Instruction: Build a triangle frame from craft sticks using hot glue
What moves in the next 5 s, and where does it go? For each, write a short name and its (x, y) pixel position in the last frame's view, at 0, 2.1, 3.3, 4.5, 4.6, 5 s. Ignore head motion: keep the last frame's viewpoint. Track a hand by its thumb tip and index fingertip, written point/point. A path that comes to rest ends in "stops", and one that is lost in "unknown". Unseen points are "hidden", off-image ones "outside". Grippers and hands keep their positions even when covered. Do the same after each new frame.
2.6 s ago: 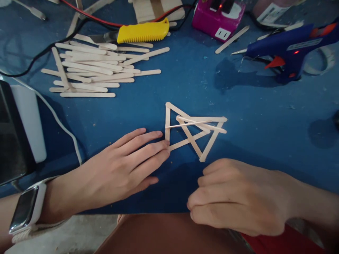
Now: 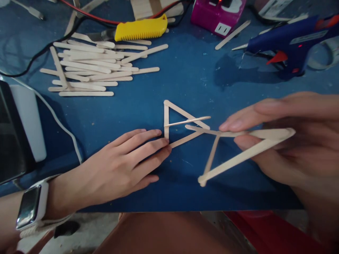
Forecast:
craft stick triangle with upright strut: (181, 127) (203, 148) (201, 146) (217, 152) stops
craft stick triangle with upright strut: hidden hidden (219, 129) (234, 136) (244, 144) (252, 149)
left hand: (159, 170)/(170, 149) (170, 121)/(167, 130) (177, 126)/(182, 124) (178, 155)/(190, 155) (176, 146)/(185, 146) (182, 135)/(196, 122)

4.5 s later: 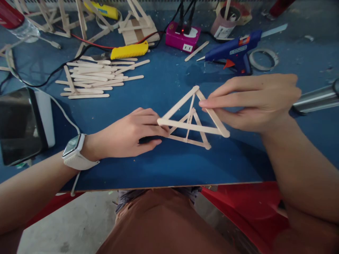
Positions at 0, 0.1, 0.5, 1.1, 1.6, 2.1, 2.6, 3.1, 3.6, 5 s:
craft stick triangle with upright strut: (189, 132) (190, 132) (190, 132) (200, 126) (180, 123) (170, 114) (169, 113) (168, 110) (168, 111) (170, 113)
craft stick triangle with upright strut: (195, 115) (199, 119) (195, 115) (223, 101) (185, 100) (173, 98) (170, 106) (172, 106) (174, 106) (176, 107)
left hand: (160, 137)/(170, 137) (158, 129)/(166, 131) (161, 121)/(172, 111) (217, 116)/(204, 107) (185, 109)/(167, 103) (173, 108)/(165, 108) (159, 112)/(162, 112) (164, 112)/(165, 112) (160, 112)/(163, 108) (159, 112)/(164, 114)
right hand: (198, 107)/(193, 107) (202, 108)/(196, 109) (202, 107)/(202, 104) (221, 89)/(228, 89) (203, 102)/(208, 98) (180, 121)/(183, 99) (190, 121)/(183, 97) (180, 129)/(189, 98) (183, 130)/(186, 105) (175, 98)/(173, 98)

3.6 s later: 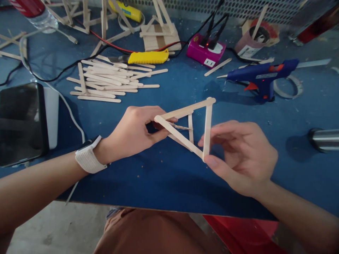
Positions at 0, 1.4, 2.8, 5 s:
right hand: (197, 155)/(208, 133) (189, 113)/(186, 113) (193, 115)/(188, 117) (199, 138)/(191, 135)

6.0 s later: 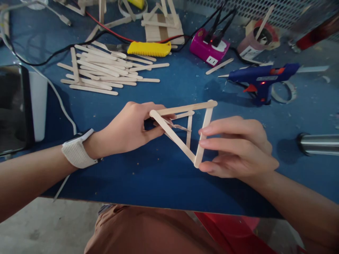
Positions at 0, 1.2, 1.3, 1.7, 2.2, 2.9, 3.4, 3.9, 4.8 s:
craft stick triangle with upright strut: (187, 128) (189, 127) (189, 126) (189, 124) (189, 125) (191, 123) (193, 124) (193, 126) (194, 122)
left hand: (169, 127)/(175, 122) (170, 127)/(175, 126) (170, 127)/(176, 125) (168, 126)/(173, 125) (171, 126)/(173, 125) (168, 124)/(174, 126) (168, 124)/(175, 128) stops
right hand: (196, 165)/(196, 144) (211, 152)/(223, 103) (213, 132)/(228, 93) (197, 108)/(209, 80) (193, 111)/(198, 91) (193, 112)/(194, 107) (193, 114)/(189, 112) (194, 115)/(187, 114) (191, 116)/(187, 115)

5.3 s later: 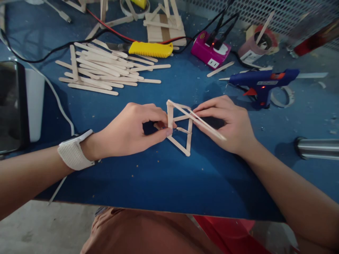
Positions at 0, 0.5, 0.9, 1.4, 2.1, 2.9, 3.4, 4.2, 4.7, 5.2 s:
craft stick triangle with upright strut: (180, 131) (180, 131) (180, 132) (172, 139) (171, 138) (169, 140) stops
craft stick triangle with upright strut: (193, 119) (187, 114) (189, 111) (157, 109) (153, 109) (152, 110) (152, 109) (161, 104) (162, 108) (160, 105)
left hand: (170, 127)/(172, 134) (171, 130)/(172, 136) (160, 124)/(151, 131) (168, 144)/(179, 140) (185, 156)/(183, 136) (183, 156)/(182, 137) (182, 157)/(181, 135) (172, 147)/(186, 128) (182, 143)/(199, 119) (180, 151)/(193, 128)
right hand: (191, 119)/(187, 119) (193, 117)/(188, 118) (194, 117)/(186, 119) (191, 128)/(185, 131) (191, 142)/(186, 138) (193, 138)/(189, 134) (194, 139)/(190, 135) (194, 142)/(186, 133) (194, 141)/(185, 135) (195, 141)/(183, 136)

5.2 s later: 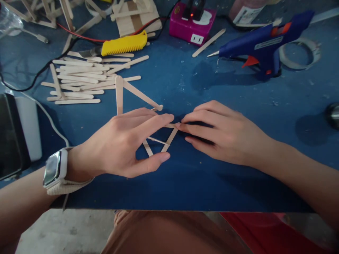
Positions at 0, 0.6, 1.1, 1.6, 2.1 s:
left hand: (165, 148)/(176, 122) (181, 154)/(166, 137) (182, 157)/(167, 133) (180, 161)/(166, 134) (180, 162)/(166, 134)

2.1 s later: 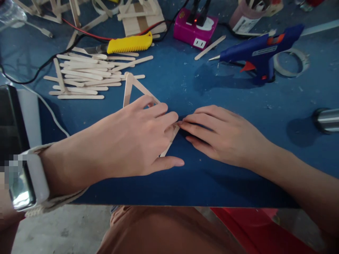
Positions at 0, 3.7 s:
left hand: (182, 158)/(167, 132) (171, 150)/(171, 129)

